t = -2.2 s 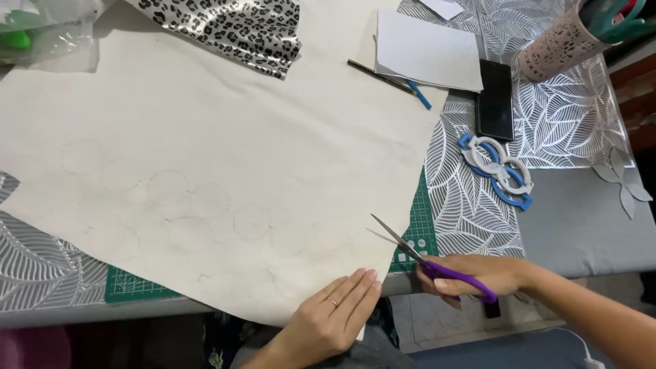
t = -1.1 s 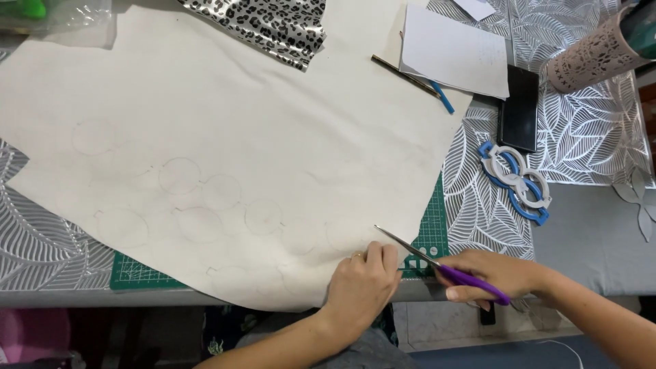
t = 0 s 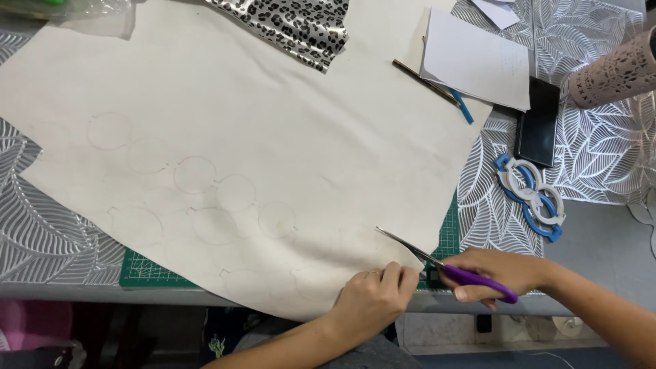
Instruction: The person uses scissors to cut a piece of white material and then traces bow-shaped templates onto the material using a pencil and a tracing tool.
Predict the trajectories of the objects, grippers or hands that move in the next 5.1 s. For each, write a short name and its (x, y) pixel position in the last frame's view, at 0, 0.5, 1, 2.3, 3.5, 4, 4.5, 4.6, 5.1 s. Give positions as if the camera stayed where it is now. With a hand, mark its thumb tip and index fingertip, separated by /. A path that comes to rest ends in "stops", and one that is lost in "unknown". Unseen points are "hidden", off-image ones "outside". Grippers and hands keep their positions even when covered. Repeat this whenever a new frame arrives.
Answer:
purple-handled scissors: (443, 268) (430, 261) (422, 252) (412, 233) (390, 226) (386, 243) (386, 252) (383, 254) (376, 252)
large white sheet with leopard-print reverse: (261, 144) (261, 144) (267, 142) (265, 145) (261, 153) (264, 154) (267, 155) (270, 154) (273, 155)
left hand: (395, 271)/(397, 278) (399, 274)/(401, 282) (406, 274)/(406, 284) (401, 282)/(401, 293) (395, 293)/(401, 301) (406, 299)/(408, 309) (413, 305)/(413, 310) (418, 312)/(413, 315) (413, 311)/(418, 316)
right hand: (455, 298)/(461, 296) (439, 288)/(446, 287) (429, 276)/(430, 283) (425, 264)/(441, 248) (414, 252)/(420, 232) (400, 266)/(412, 262) (397, 280)/(414, 273) (395, 281)/(411, 275) (379, 283)/(402, 278)

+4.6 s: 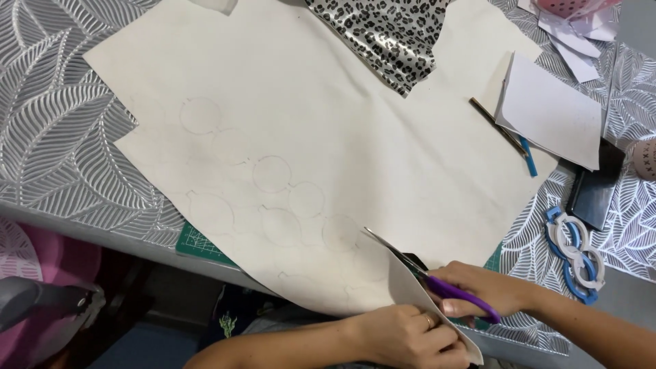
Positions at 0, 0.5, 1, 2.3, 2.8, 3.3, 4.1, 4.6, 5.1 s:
purple-handled scissors: (428, 279) (422, 275) (410, 268) (396, 255) (390, 246) (392, 243) (400, 239) (390, 236) (385, 237)
large white sheet with leopard-print reverse: (335, 154) (337, 155) (337, 157) (347, 166) (348, 169) (350, 173) (356, 174) (352, 175) (353, 179)
left hand: (459, 346)/(449, 347) (451, 343)/(454, 349) (456, 346)/(465, 347) (456, 349)/(475, 355) unknown
right hand: (441, 309)/(450, 306) (425, 307)/(442, 307) (412, 295)/(415, 301) (393, 279)/(411, 283) (387, 270)/(408, 275) (391, 274)/(412, 273) (404, 267)/(418, 263) (394, 266)/(412, 262) (387, 264)/(411, 267)

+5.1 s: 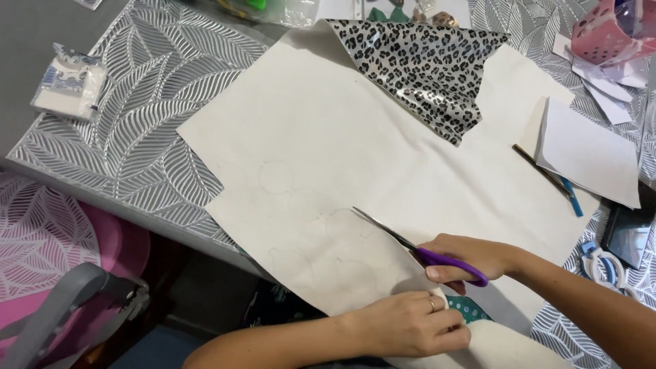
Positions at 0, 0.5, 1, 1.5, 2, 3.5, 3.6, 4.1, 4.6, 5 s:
purple-handled scissors: (420, 251) (414, 249) (412, 245) (405, 243) (401, 245) (386, 240) (383, 243) (382, 246) (380, 241) (384, 248)
large white sheet with leopard-print reverse: (392, 195) (392, 197) (394, 198) (397, 198) (398, 199) (405, 199) (404, 201) (406, 204) (408, 202) (414, 198)
left hand: (452, 313)/(455, 327) (461, 328)/(460, 337) (459, 337)/(472, 347) (434, 293)/(429, 309) (446, 302)/(449, 315) (428, 294)/(429, 306) (432, 302)/(434, 316) (456, 317)/(452, 329) (449, 324)/(475, 336) (268, 281)/(236, 264)
right hand: (424, 276)/(444, 283) (418, 273)/(442, 279) (419, 275)/(440, 266) (412, 271)/(430, 264) (406, 274)/(429, 264) (390, 264)/(412, 268) (388, 267)/(411, 266) (387, 274)/(412, 264) (386, 270)/(411, 257) (385, 282)/(401, 269)

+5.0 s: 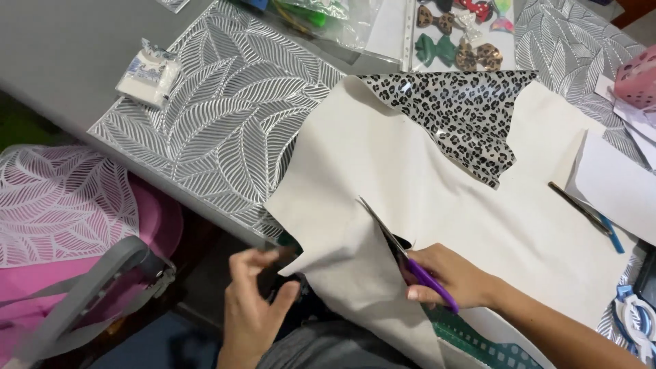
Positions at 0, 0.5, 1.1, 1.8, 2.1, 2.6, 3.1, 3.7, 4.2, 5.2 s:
purple-handled scissors: (408, 261) (423, 266) (449, 252) (467, 256) (472, 257) (472, 257) (461, 259) (448, 257) (442, 269) (438, 273)
large white sheet with leopard-print reverse: (443, 217) (475, 221) (492, 221) (493, 217) (492, 214) (492, 209) (487, 211) (482, 209) stops
white strip with leopard-print reverse: hidden (371, 237) (391, 232) (392, 239) (391, 242) (395, 252) (395, 248) (388, 249) (397, 261) (394, 268)
left hand: (296, 276)/(266, 257) (375, 213)/(382, 154) (395, 206)/(420, 135) (418, 225)/(478, 165) (418, 218)/(465, 182) (422, 236)/(476, 185) (423, 221)/(466, 168) (418, 218)/(466, 161) (429, 224)/(466, 152) (427, 211)/(451, 154)
right hand: (406, 294)/(421, 285) (412, 298)/(425, 288) (452, 300)/(443, 283) (478, 311)/(466, 275) (479, 313)/(484, 283) (483, 314)/(476, 277) (461, 310)/(465, 282) (438, 302)/(432, 278) (422, 305)/(422, 286) (410, 299)/(428, 285)

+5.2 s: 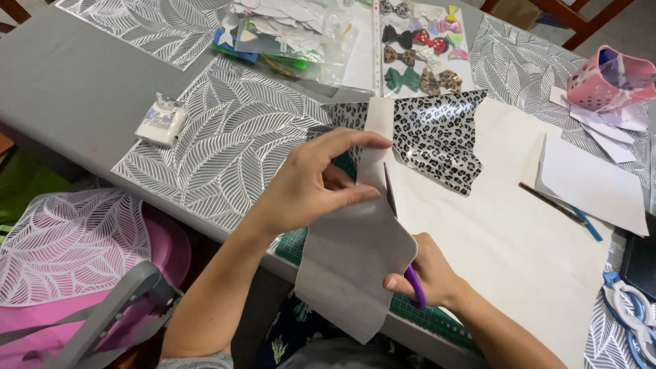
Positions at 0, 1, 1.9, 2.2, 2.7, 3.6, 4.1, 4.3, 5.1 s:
purple-handled scissors: (406, 256) (425, 240) (428, 233) (426, 232) (467, 221) (461, 237) stops
large white sheet with leopard-print reverse: (461, 213) (461, 208) (468, 204) (469, 203) (446, 182) stops
white strip with leopard-print reverse: (357, 244) (346, 253) (354, 251) (355, 250) (308, 226) (439, 183) (452, 242) (457, 237) (482, 235)
left hand: (378, 196)/(387, 148) (371, 219)/(410, 163) (386, 216)/(435, 174) (386, 220)/(433, 174) (305, 177)/(330, 106) (546, 21)/outside (460, 221)/(443, 180) (447, 179)/(429, 178) (487, 230)/(478, 193)
right hand: (382, 280)/(402, 272) (428, 288)/(432, 266) (440, 280)/(434, 255) (432, 281)/(436, 257) (461, 259)/(470, 233) (439, 271)/(427, 245) (516, 222)/(474, 213) (558, 219)/(491, 210) (498, 248)/(522, 217)

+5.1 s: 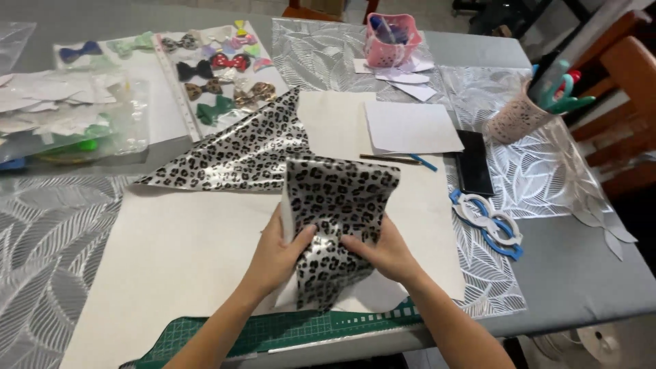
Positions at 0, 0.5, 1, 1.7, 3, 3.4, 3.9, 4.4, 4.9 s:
large white sheet with leopard-print reverse: (261, 210) (261, 210) (261, 210) (299, 211) (232, 230) (233, 221) stops
white strip with leopard-print reverse: (336, 228) (549, 198) (533, 210) stops
folded white paper: (412, 127) (412, 127) (412, 127) (412, 127) (412, 127) (358, 122) (371, 99) (372, 230) (359, 217)
left hand: (319, 232)/(306, 197) (182, 304)/(177, 283) (130, 232)/(87, 214) (160, 214)/(110, 218) (66, 238)/(32, 224) (304, 237)/(301, 218) (327, 202)/(306, 156) (338, 201)/(340, 183) (317, 203)/(314, 186)
right hand: (348, 236)/(357, 196) (552, 191)/(567, 179) (545, 215)/(589, 190) (450, 239)/(472, 218) (402, 183)/(406, 162) (376, 124)/(407, 102) (428, 102)/(435, 86) (382, 173)/(379, 150) (375, 209)/(381, 186)

